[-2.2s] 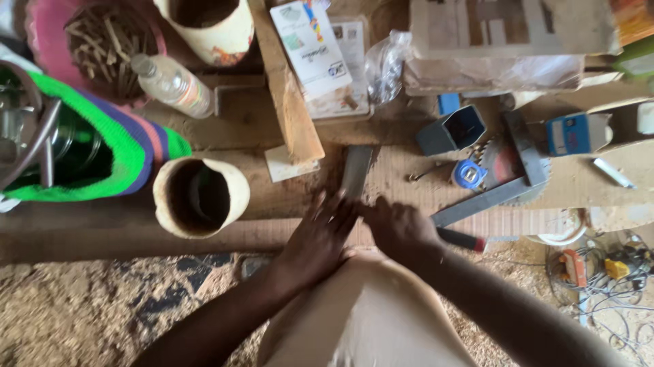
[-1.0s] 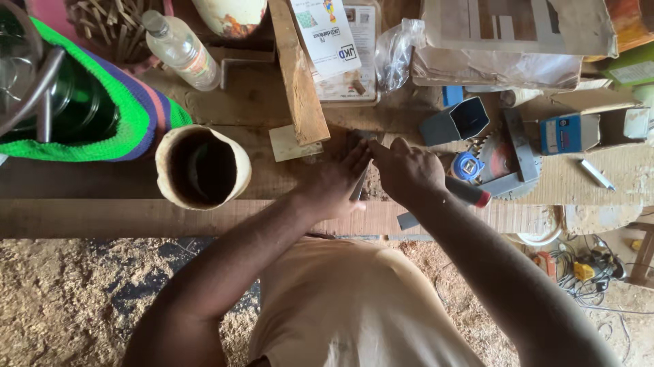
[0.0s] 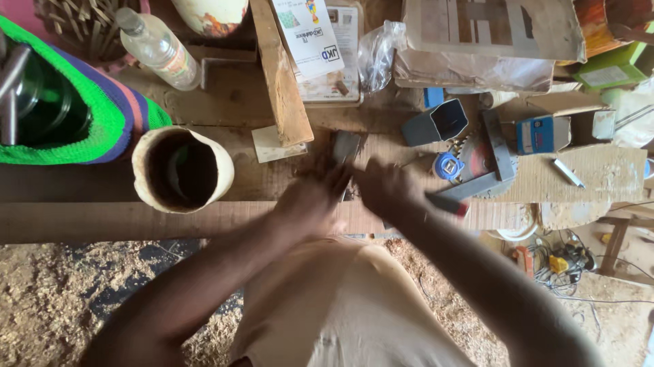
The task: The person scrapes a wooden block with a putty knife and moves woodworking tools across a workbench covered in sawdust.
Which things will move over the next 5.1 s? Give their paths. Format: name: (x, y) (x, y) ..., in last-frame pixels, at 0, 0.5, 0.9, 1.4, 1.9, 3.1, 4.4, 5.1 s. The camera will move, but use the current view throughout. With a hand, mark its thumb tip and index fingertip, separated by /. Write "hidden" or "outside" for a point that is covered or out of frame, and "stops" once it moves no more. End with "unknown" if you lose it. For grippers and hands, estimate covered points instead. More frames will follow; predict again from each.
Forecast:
chisel with black and red handle: (404, 191) (402, 199) (402, 194) (395, 214) (378, 212) (343, 252) (365, 289) (385, 222)
left hand: (337, 215)/(347, 162) (339, 229)/(343, 176) (343, 235)/(341, 180) (336, 248)/(337, 194) (334, 243)/(343, 181) (301, 214)/(300, 205) (350, 267)/(356, 258) (326, 235)/(325, 196)
right hand: (361, 180)/(351, 165) (362, 185)/(346, 167) (362, 187)/(346, 169) (354, 203)/(342, 184) (347, 199)/(336, 180) (337, 250)/(324, 240) (374, 266)/(353, 271) (343, 207)/(337, 192)

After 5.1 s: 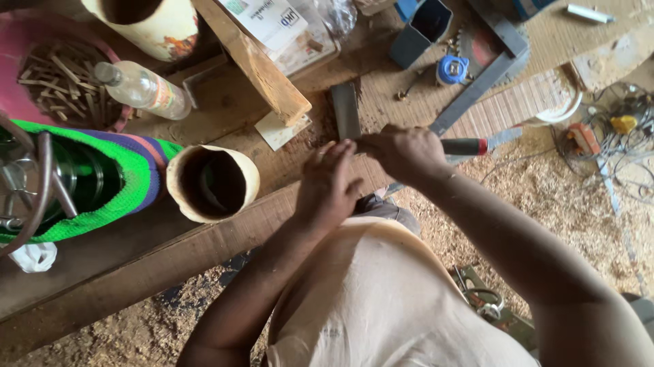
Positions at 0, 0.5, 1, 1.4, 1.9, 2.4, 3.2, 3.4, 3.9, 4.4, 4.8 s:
chisel with black and red handle: (417, 147) (418, 137) (411, 136) (412, 144) (417, 120) (416, 116) (422, 126) (417, 100) (414, 110) (421, 122) (415, 114)
left hand: (364, 180)/(350, 142) (360, 185)/(356, 126) (366, 199)/(352, 139) (363, 200)/(350, 143) (366, 181)/(353, 124) (372, 179)/(350, 118) (369, 183)/(352, 121) (376, 165)/(352, 99) (363, 179)/(347, 114) (356, 168)/(351, 120) (364, 170)/(343, 119)
right hand: (370, 150)/(359, 139) (374, 138)/(363, 133) (366, 140)/(353, 132) (364, 146)/(360, 141) (369, 122)/(355, 116) (364, 119)/(358, 111) (371, 133)/(361, 128) (365, 101)/(358, 94) (360, 115)/(354, 112) (368, 123)/(361, 119) (361, 115)/(361, 112)

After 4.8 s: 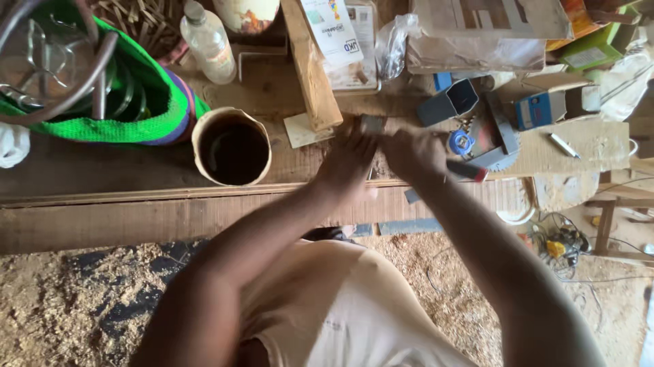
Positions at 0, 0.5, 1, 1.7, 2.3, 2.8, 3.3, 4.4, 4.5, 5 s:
chisel with black and red handle: (429, 158) (428, 155) (404, 181) (400, 187) (398, 194) (395, 189) (398, 186) (399, 174) (409, 179) (385, 205)
metal try square: (495, 155) (495, 155) (495, 155) (495, 155) (495, 155) (501, 146) (534, 138) stops
dark gray sharpening stone: (372, 133) (372, 133) (372, 133) (372, 133) (372, 133) (372, 133) (372, 133) (384, 133) (383, 134) (393, 149)
left hand: (369, 192)/(367, 141) (385, 197)/(382, 137) (367, 200)/(365, 154) (360, 199)/(362, 147) (351, 213)/(354, 160) (351, 207)/(360, 156) (353, 207)/(361, 157) (373, 170)/(369, 121) (369, 171)/(369, 122) (362, 188)/(357, 140)
right hand: (384, 143)/(383, 141) (391, 132)/(395, 127) (377, 158)/(380, 156) (375, 171)/(379, 151) (375, 184)/(373, 162) (419, 189)/(413, 188) (408, 186)/(424, 166) (387, 158)/(389, 136) (402, 164)/(406, 145) (368, 193)/(368, 173)

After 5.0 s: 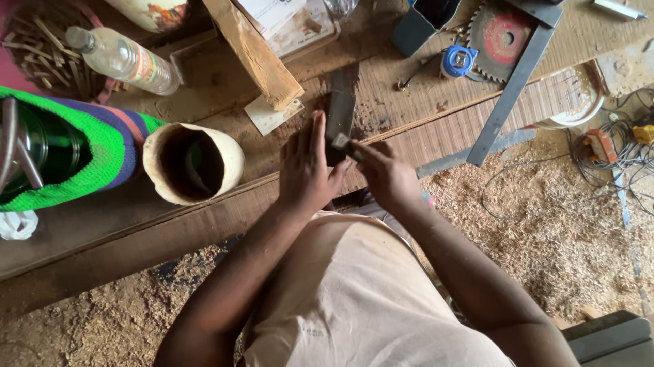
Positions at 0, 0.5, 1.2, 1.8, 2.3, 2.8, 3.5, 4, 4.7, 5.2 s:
chisel with black and red handle: (382, 171) (384, 169) (383, 154) (385, 157) (392, 131) (389, 160) (386, 173) (392, 138) (403, 167) (418, 129)
left hand: (349, 162)/(320, 113) (340, 200)/(335, 145) (354, 184)/(339, 121) (345, 183)/(341, 125) (348, 161)/(348, 97) (341, 170)/(349, 118) (338, 191)/(342, 136) (354, 171)/(348, 92) (360, 170)/(323, 108) (368, 179)/(356, 110)
right hand: (360, 162)/(354, 140) (356, 165)/(345, 148) (362, 144)/(347, 123) (362, 142)/(349, 122) (372, 123)/(358, 100) (369, 149)/(355, 123) (374, 162)/(352, 133) (364, 125)/(356, 99) (392, 146)/(383, 127) (371, 122)/(358, 114)

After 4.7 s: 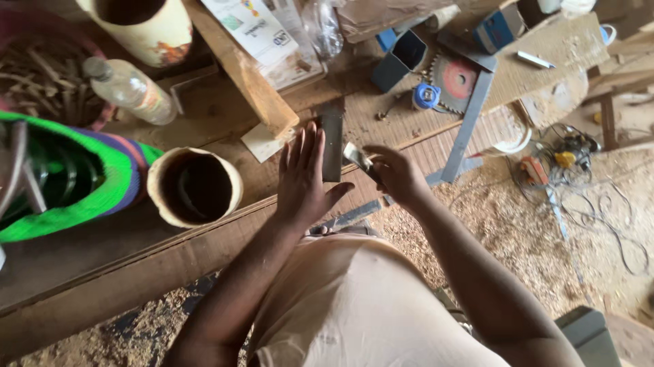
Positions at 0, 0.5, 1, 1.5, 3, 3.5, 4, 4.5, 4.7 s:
chisel with black and red handle: (386, 183) (397, 150) (389, 141) (398, 145) (396, 180) (403, 156) (401, 140) (405, 130) (401, 163)
left hand: (351, 186)/(318, 131) (355, 196)/(343, 135) (357, 199)/(342, 142) (358, 195)/(346, 132) (355, 229)/(344, 162) (356, 198)/(346, 134) (355, 191)/(344, 132) (357, 176)/(348, 114) (358, 211)/(346, 149)
right hand: (376, 165)/(366, 150) (356, 145)/(344, 139) (349, 155)/(345, 140) (358, 139)/(357, 138) (353, 171)/(348, 158) (356, 143)/(356, 140) (357, 138)/(349, 127) (357, 123)/(355, 117) (357, 138)/(351, 132)

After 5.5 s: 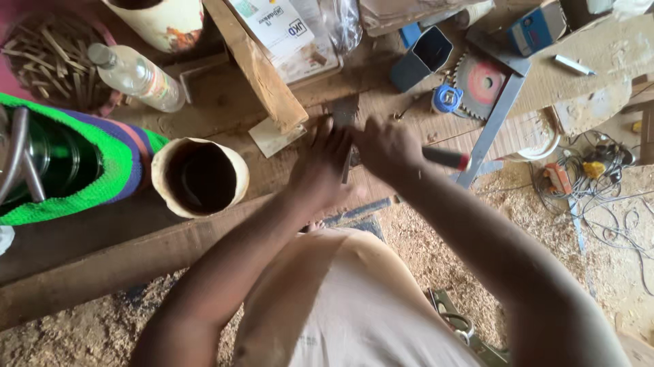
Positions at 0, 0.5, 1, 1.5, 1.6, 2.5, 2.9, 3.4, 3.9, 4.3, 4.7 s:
chisel with black and red handle: (406, 148) (417, 145) (391, 197) (389, 196) (389, 194) (377, 201) (379, 200) (381, 206) (383, 202) (384, 224) (383, 224)
left hand: (354, 187)/(349, 131) (364, 173)/(353, 147) (352, 213)/(342, 169) (345, 226)/(342, 173) (344, 228)/(341, 175) (348, 226)/(346, 147) (352, 229)/(351, 151) (344, 221)/(348, 156) (350, 217)/(351, 154) (344, 224)/(356, 164) (360, 251)/(352, 179)
right hand: (365, 145)/(358, 133) (368, 128)/(364, 113) (353, 178)/(368, 165) (356, 187)/(355, 173) (356, 186)/(354, 172) (381, 216)/(383, 195) (383, 208)/(379, 194) (386, 215)/(386, 196) (391, 213)/(388, 199) (387, 227)/(386, 214) (387, 229)/(385, 216)

